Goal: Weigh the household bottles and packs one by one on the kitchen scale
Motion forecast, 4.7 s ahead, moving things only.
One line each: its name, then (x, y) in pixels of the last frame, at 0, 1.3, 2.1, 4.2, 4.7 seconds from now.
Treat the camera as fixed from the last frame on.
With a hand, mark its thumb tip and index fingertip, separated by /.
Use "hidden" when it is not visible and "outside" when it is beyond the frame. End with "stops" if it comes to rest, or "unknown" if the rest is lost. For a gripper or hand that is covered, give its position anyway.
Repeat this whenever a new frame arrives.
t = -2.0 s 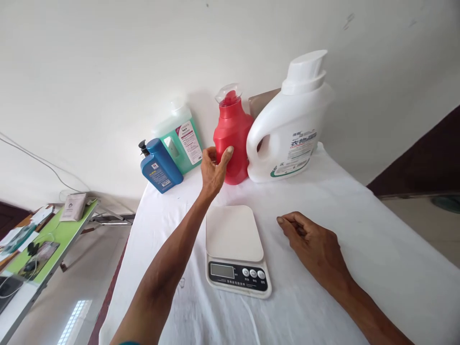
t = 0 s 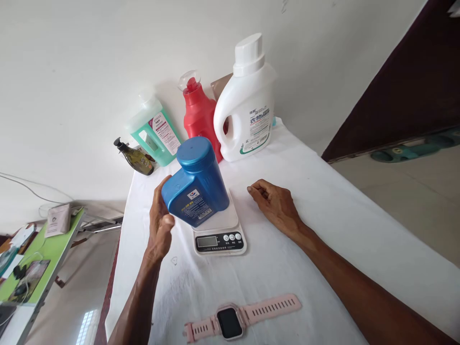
blue plastic bottle: (196, 187) (197, 186) (196, 186) (258, 138) (258, 138)
left hand: (171, 211)/(173, 181) (138, 217)/(149, 212) (190, 202)/(178, 189) (142, 166)/(128, 165) (143, 166)/(131, 167)
right hand: (249, 188)/(254, 197) (248, 188)/(252, 197) (273, 260)/(264, 239) unknown

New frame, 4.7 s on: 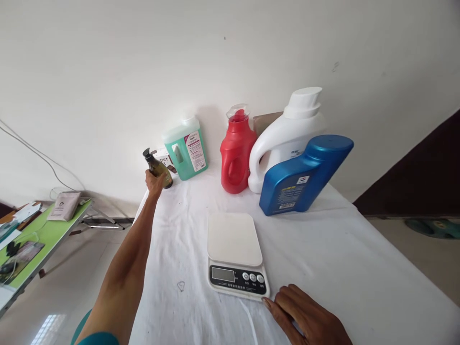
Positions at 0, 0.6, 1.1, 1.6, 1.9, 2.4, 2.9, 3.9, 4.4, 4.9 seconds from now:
dark olive pump bottle: (159, 171) (196, 210) (224, 211) (227, 212) (227, 212) (227, 212) (223, 212) (301, 200) (304, 204) (304, 204)
clear jug of green liquid: (186, 149) (186, 149) (186, 149) (186, 149) (186, 149) (186, 149) (186, 149) (186, 149) (186, 149) (177, 162)
left hand: (167, 174)/(155, 172) (211, 231)/(196, 209) (242, 242)/(222, 211) (181, 235)/(181, 233) (183, 238)/(181, 235) (185, 239)/(182, 234) (239, 239)/(223, 212) (319, 228)/(291, 204) (207, 168)/(191, 163) unknown

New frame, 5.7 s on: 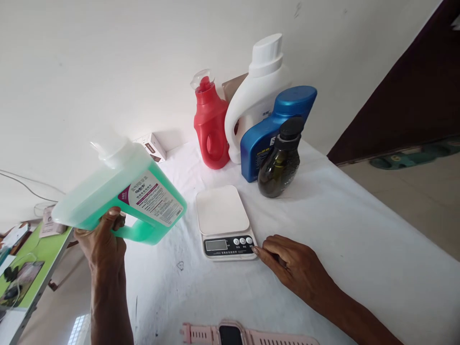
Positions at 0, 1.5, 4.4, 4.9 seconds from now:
clear jug of green liquid: (129, 196) (196, 181) (178, 133) hidden
pink smartwatch: (231, 334) outside hidden hidden
left hand: (120, 206)/(108, 221) (147, 242)/(138, 221) (154, 122)/(158, 142) unknown
right hand: (258, 246)/(270, 264) outside/(231, 337) unknown

